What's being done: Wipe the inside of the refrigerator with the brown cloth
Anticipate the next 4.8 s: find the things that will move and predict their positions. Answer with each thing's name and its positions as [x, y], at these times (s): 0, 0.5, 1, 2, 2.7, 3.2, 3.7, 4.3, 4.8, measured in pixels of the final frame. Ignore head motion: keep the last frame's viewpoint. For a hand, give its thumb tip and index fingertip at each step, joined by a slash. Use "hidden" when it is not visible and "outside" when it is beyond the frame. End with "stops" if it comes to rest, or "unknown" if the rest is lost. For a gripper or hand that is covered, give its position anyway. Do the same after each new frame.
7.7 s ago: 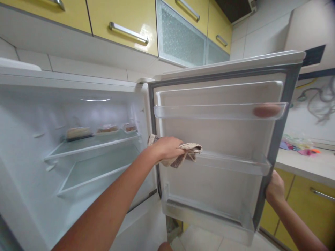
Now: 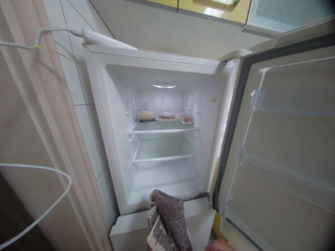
brown cloth: hidden [166, 200] [189, 178] [156, 183] [178, 181] [161, 181] [165, 177] [170, 185] [158, 173]
right hand: [175, 215]/[170, 225] [174, 195]/[170, 188] [183, 176]/[187, 169] [145, 186]/[147, 179] [169, 182]/[171, 174] [149, 186]/[150, 178] [155, 178]/[159, 171] [160, 189]/[161, 181] [149, 174]/[152, 168]

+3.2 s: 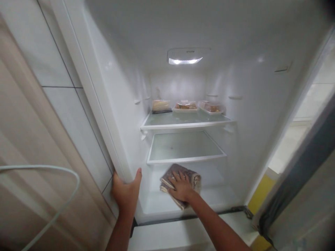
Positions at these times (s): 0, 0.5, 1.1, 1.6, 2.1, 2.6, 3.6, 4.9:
brown cloth: [181, 185] [185, 179] [192, 191] [176, 174] [197, 157] [169, 165] [211, 175] [178, 154]
right hand: [167, 191]/[167, 179] [173, 180]/[177, 171] [180, 196]/[181, 184] [166, 175]/[168, 166] [186, 152]/[190, 153] [158, 165]/[159, 160] [207, 176]/[200, 170] [168, 158]/[169, 149]

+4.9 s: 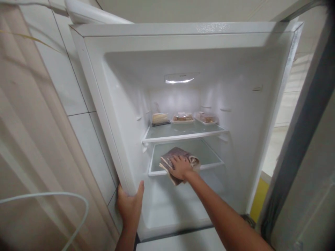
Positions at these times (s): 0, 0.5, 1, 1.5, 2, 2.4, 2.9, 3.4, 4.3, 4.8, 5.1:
brown cloth: [179, 164] [177, 150] [198, 147] [165, 151] [165, 164] [165, 159] [170, 150] [170, 155] [172, 169] [167, 166] [185, 164]
left hand: [141, 181]/[127, 180] [140, 181]/[127, 182] [141, 181]/[128, 182] [141, 181]/[128, 185] [140, 182]/[128, 182] [141, 181]/[128, 183] [141, 182]/[129, 188] [141, 181]/[129, 184] [140, 181]/[128, 180] stops
right hand: [169, 169]/[170, 159] [167, 151]/[169, 145] [187, 146]/[192, 142] [156, 152]/[158, 146] [159, 171]/[154, 163] [153, 161]/[154, 154] [162, 150]/[162, 144] unknown

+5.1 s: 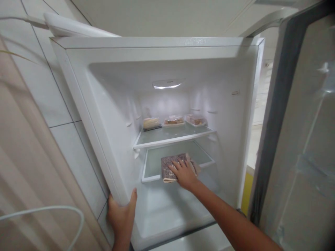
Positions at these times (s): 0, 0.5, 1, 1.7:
brown cloth: [178, 167] [198, 165] [221, 128] [148, 143]
right hand: [175, 174]/[169, 166] [197, 172]/[192, 163] [214, 137]/[221, 125] [134, 146]/[137, 137]

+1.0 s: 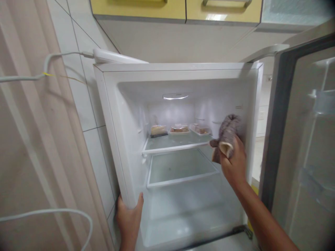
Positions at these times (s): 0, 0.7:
brown cloth: [226, 138] [156, 148]
right hand: [220, 147]/[226, 135] [144, 151]/[146, 143]

